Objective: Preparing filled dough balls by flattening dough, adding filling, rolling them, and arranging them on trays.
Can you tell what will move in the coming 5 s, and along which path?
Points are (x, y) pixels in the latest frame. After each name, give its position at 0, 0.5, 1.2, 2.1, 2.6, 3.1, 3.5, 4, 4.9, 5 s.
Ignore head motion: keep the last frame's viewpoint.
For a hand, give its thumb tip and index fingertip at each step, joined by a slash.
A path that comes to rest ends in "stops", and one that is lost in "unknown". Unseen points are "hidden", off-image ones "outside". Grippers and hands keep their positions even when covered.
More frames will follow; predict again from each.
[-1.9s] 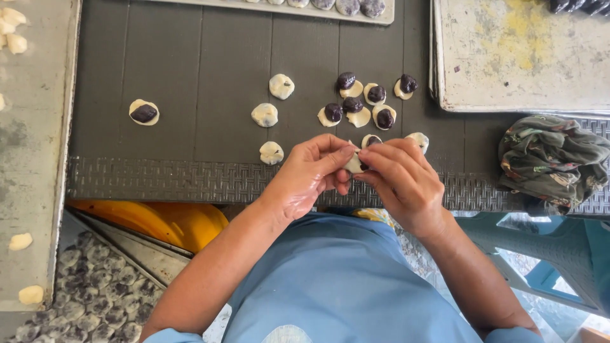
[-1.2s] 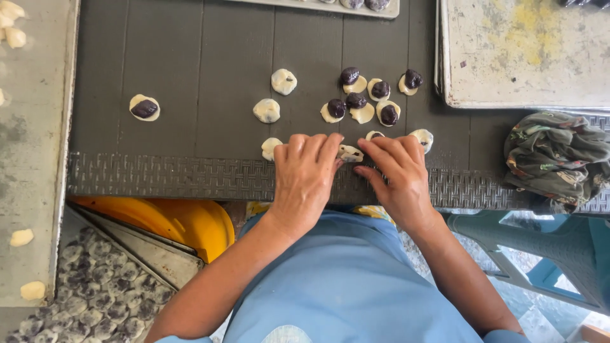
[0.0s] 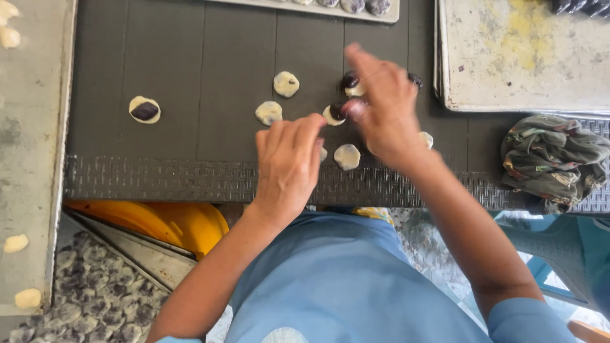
dough round with purple filling: (335, 114) (342, 116) hidden (331, 122) (336, 131) (343, 134) (335, 125) (327, 122) stops
left hand: (318, 140)/(324, 126) (339, 113)/(341, 111) (329, 127)/(329, 111) (352, 127)/(348, 111) (332, 119)/(331, 116) (338, 121)/(342, 120) (327, 120)/(337, 74) (320, 124)/(320, 112) (285, 122)/(290, 88) (293, 116)/(301, 84)
right hand: (351, 109)/(347, 55) (375, 101)/(373, 93) (330, 138)/(330, 129) (336, 121)/(338, 118) (333, 133)/(339, 118) (345, 140)/(345, 125) (324, 132)/(334, 113) (328, 126)/(336, 123) (279, 106)/(275, 46) (327, 61)/outside

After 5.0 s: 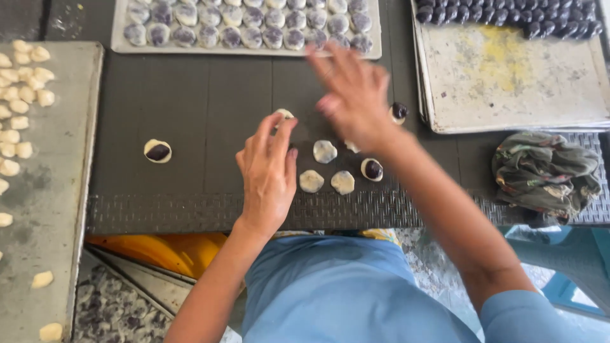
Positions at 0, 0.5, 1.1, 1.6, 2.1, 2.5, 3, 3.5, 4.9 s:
dough round with purple filling: (352, 134) (352, 134) (357, 136) (358, 149) (356, 145) (357, 136) (351, 143) (357, 145) (351, 145)
left hand: (291, 149)/(295, 122) (356, 140)/(358, 126) (362, 154)/(365, 149) (356, 143)/(356, 137) (354, 151)/(356, 144) (365, 137)/(368, 138) (352, 126)/(355, 124) (352, 137)/(364, 108) (338, 143)/(342, 136)
right hand: (317, 101)/(310, 50) (389, 133)/(389, 117) (360, 130)/(362, 127) (364, 154)/(363, 144) (359, 149)/(362, 142) (357, 149)/(364, 132) (351, 156)/(355, 129) (351, 148)/(360, 133) (342, 132)/(350, 127)

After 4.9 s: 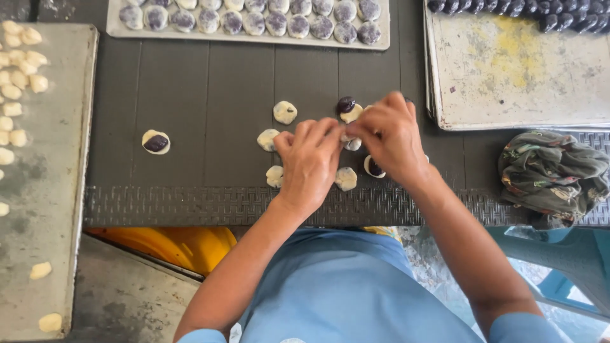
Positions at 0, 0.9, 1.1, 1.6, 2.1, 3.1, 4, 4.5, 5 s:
metal tray of filled dough balls: (250, 20) (250, 20) (250, 20) outside outside outside stops
filled dough ball: (285, 112) (285, 112) (285, 112) (285, 112) (285, 112) (287, 116) outside outside outside
filled dough ball: (268, 140) (268, 140) (268, 140) (268, 140) (268, 140) (277, 143) outside outside outside
left hand: (338, 139)/(343, 133) (233, 140)/(226, 128) (220, 164)/(218, 158) (138, 54)/(128, 37) outside/(128, 3) (269, 132)/(271, 138) outside outside outside
right hand: (343, 128)/(352, 123) (120, 117)/outside (209, 40)/outside (263, 57)/(223, 6) (394, 29)/(396, 12) (287, 121)/(291, 112) outside outside outside

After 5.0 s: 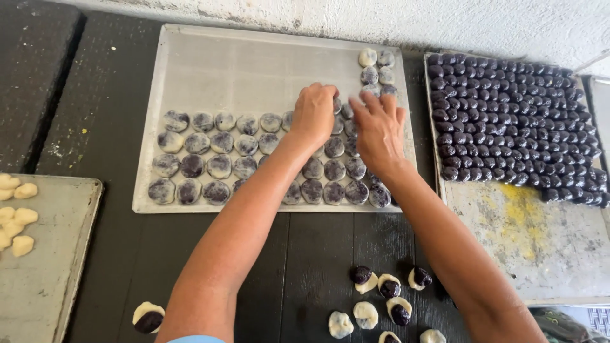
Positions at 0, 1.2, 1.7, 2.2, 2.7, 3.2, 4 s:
filled dough ball: outside outside outside outside outside outside (307, 253)
filled dough ball: outside outside outside outside outside outside (349, 242)
dough round with purple filling: (340, 325) (344, 328) (327, 135) hidden hidden hidden (329, 87)
dough round with purple filling: (366, 315) (362, 320) (373, 177) (352, 85) hidden hidden (347, 86)
left hand: (333, 106)/(333, 100) (349, 340)/(341, 331) (325, 147)/(329, 141) (336, 82)/(333, 84) (334, 86)/(338, 63) (276, 277)/(294, 259) (304, 261)/(308, 251)
right hand: (355, 113)/(350, 101) (362, 326)/(365, 308) (367, 185)/(364, 167) (348, 83)/(346, 72) (329, 111)/(346, 81) unknown

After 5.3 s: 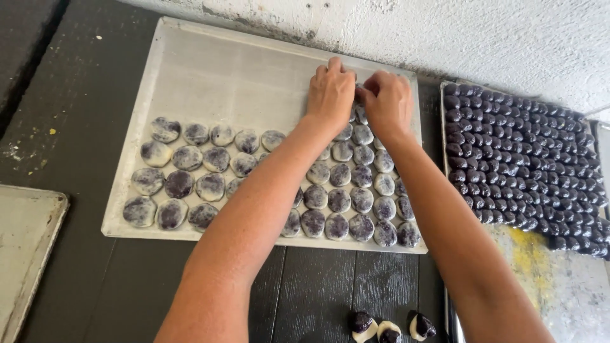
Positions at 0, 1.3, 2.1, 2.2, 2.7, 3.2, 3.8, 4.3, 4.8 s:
filled dough ball: outside outside (351, 302) (340, 176) hidden hidden hidden hidden hidden
filled dough ball: outside outside (410, 297) (395, 185) (366, 78) (360, 67) (359, 68) hidden hidden
left hand: (347, 90)/(347, 92) outside (349, 293)/(354, 286) (334, 173)/(339, 175) (346, 83)/(346, 82) (338, 69)/(342, 69) (348, 68)/(342, 72) (340, 48)/(340, 40) (302, 250)/(318, 218)
right hand: (363, 87)/(368, 92) (414, 316)/(405, 291) (406, 289)/(398, 271) (386, 185)/(383, 177) (361, 77)/(362, 77) (364, 63)/(363, 56) (353, 74)/(360, 59) (326, 85)/(345, 52) (327, 93)/(349, 57)

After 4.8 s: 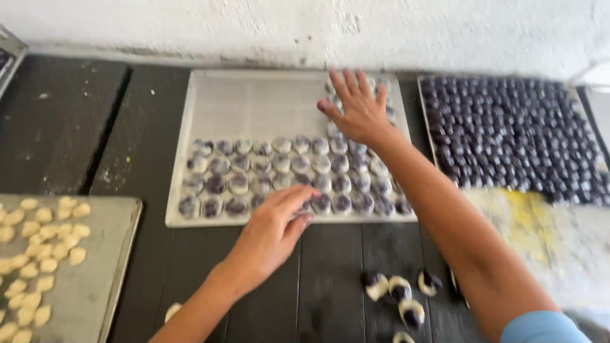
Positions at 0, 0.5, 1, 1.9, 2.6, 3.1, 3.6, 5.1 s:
dough round with purple filling: (375, 284) (375, 284) (384, 290) (375, 306) (361, 335) (343, 339) (337, 336) (327, 325)
left hand: (309, 215)/(319, 191) (371, 295)/(374, 276) (379, 295)/(382, 294) (374, 313)/(380, 302) (360, 333)/(361, 321) outside/(344, 332) outside (403, 295)/(402, 274)
right hand: (320, 104)/(334, 75) (409, 273)/(404, 265) (400, 274)/(399, 267) (375, 313)/(381, 309) outside outside outside (405, 293)/(404, 293)

